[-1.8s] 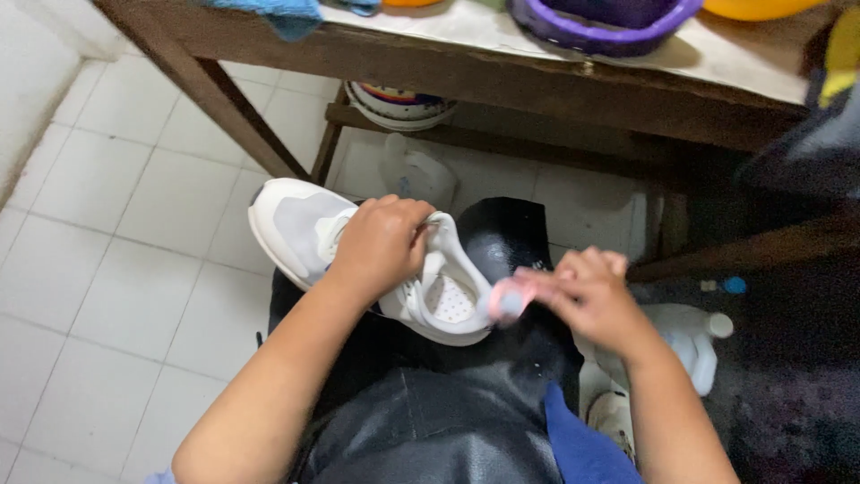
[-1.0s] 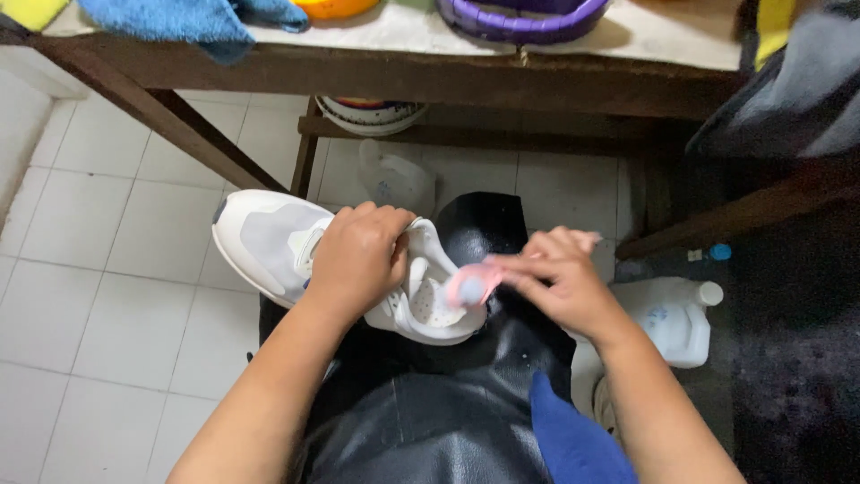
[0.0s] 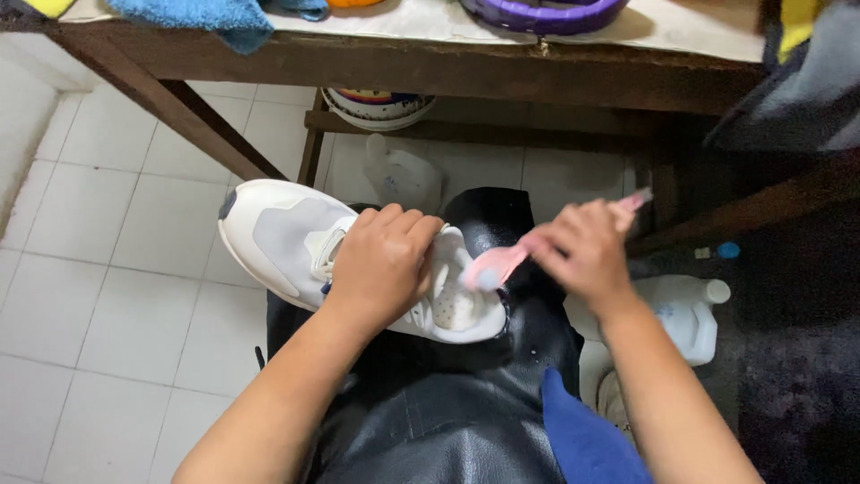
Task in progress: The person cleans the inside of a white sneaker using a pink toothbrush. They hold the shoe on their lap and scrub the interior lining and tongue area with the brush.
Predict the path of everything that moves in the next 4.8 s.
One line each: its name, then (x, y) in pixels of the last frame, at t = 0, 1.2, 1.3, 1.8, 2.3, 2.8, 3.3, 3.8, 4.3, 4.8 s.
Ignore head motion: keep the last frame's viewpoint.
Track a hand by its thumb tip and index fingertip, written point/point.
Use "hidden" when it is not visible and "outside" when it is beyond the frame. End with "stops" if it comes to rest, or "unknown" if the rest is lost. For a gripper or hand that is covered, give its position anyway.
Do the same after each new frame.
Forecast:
white sneaker: (357, 263) (343, 266) (345, 270) (343, 272) (345, 271) (347, 271) (344, 274) stops
pink cleaning brush: (554, 239) (550, 275) (588, 246) (545, 279) (574, 258) (554, 257) (541, 287) (587, 251) (564, 273) (550, 288)
left hand: (424, 246)/(434, 232) (398, 236)/(409, 223) (396, 238)/(403, 224) (396, 237)/(401, 226) (396, 238)/(403, 224) (403, 241)/(411, 227) (403, 243)/(412, 229) (400, 251)/(409, 234) stops
right hand: (527, 241)/(541, 245) (524, 252)/(548, 280) (558, 227)/(576, 257) (518, 254)/(541, 287) (559, 230)/(576, 265) (540, 234)/(555, 263) (519, 264)/(540, 293) (563, 229)/(579, 260) (546, 249)/(561, 277) (531, 265)/(549, 294)

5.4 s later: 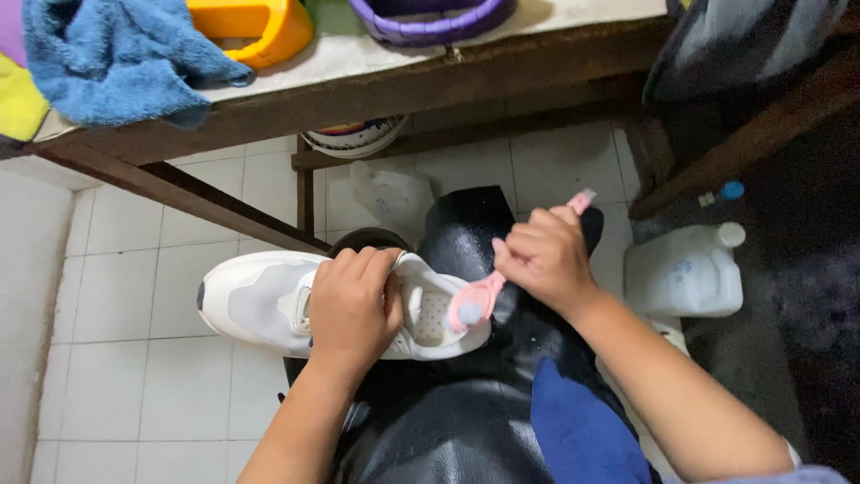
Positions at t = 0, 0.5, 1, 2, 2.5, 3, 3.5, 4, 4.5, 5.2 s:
white sneaker: (341, 305) (345, 305) (345, 302) (346, 298) (348, 294) (347, 293) (348, 295) (352, 290) stops
pink cleaning brush: (519, 259) (530, 230) (530, 219) (512, 209) (503, 204) (489, 239) (541, 201) (518, 228) (533, 219) (514, 232)
left hand: (390, 274)/(398, 256) (387, 279)/(398, 264) (389, 280)/(403, 264) (401, 279)/(412, 266) (399, 279)/(413, 263) (405, 289)/(419, 267) (406, 277)/(416, 263) (408, 276)/(419, 257) (409, 274)/(419, 255) (418, 274)/(423, 255)
right hand: (496, 241)/(523, 267) (513, 207)/(535, 234) (507, 199)/(527, 224) (501, 179)/(522, 211) (491, 181)/(508, 210) (470, 211)/(498, 244) (531, 177)/(549, 209) (500, 203)/(521, 231) (518, 188)/(539, 222) (483, 210)/(509, 240)

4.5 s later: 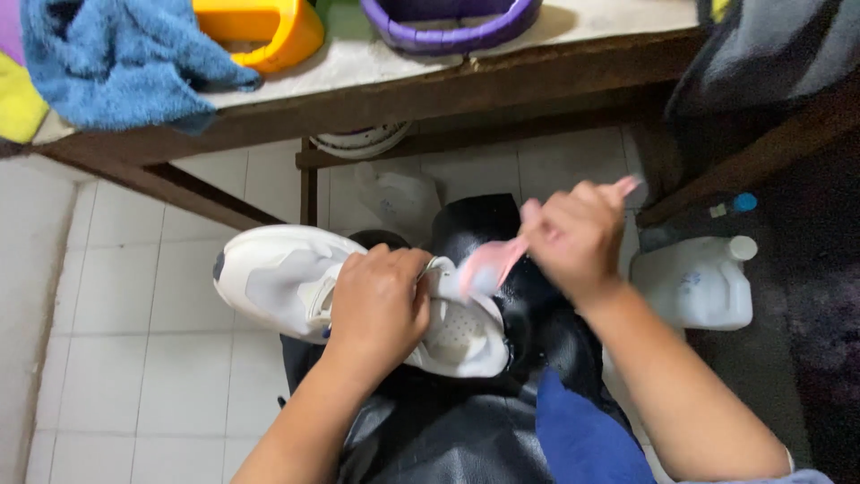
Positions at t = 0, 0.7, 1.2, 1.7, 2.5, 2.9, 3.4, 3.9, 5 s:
white sneaker: (357, 300) (360, 301) (365, 303) (364, 298) (371, 296) (373, 295) (371, 298) (373, 293) (403, 328)
pink cleaning brush: (547, 234) (527, 247) (548, 214) (528, 236) (547, 243) (551, 247) (565, 245) (558, 266) (464, 385)
left hand: (419, 288)/(429, 267) (428, 288)/(434, 268) (425, 293)/(437, 276) (425, 292)/(440, 270) (422, 301)/(424, 300) (427, 301)/(427, 304) (425, 300)/(415, 305) (411, 281)/(404, 282) (334, 292)/(364, 276)
right hand: (533, 202)/(553, 237) (496, 223)/(522, 255) (539, 185)/(556, 221) (510, 206)/(532, 238) (520, 218)/(549, 248) (522, 223)/(551, 258) (537, 221)/(564, 255) (530, 245)/(561, 269) (436, 355)/(430, 349)

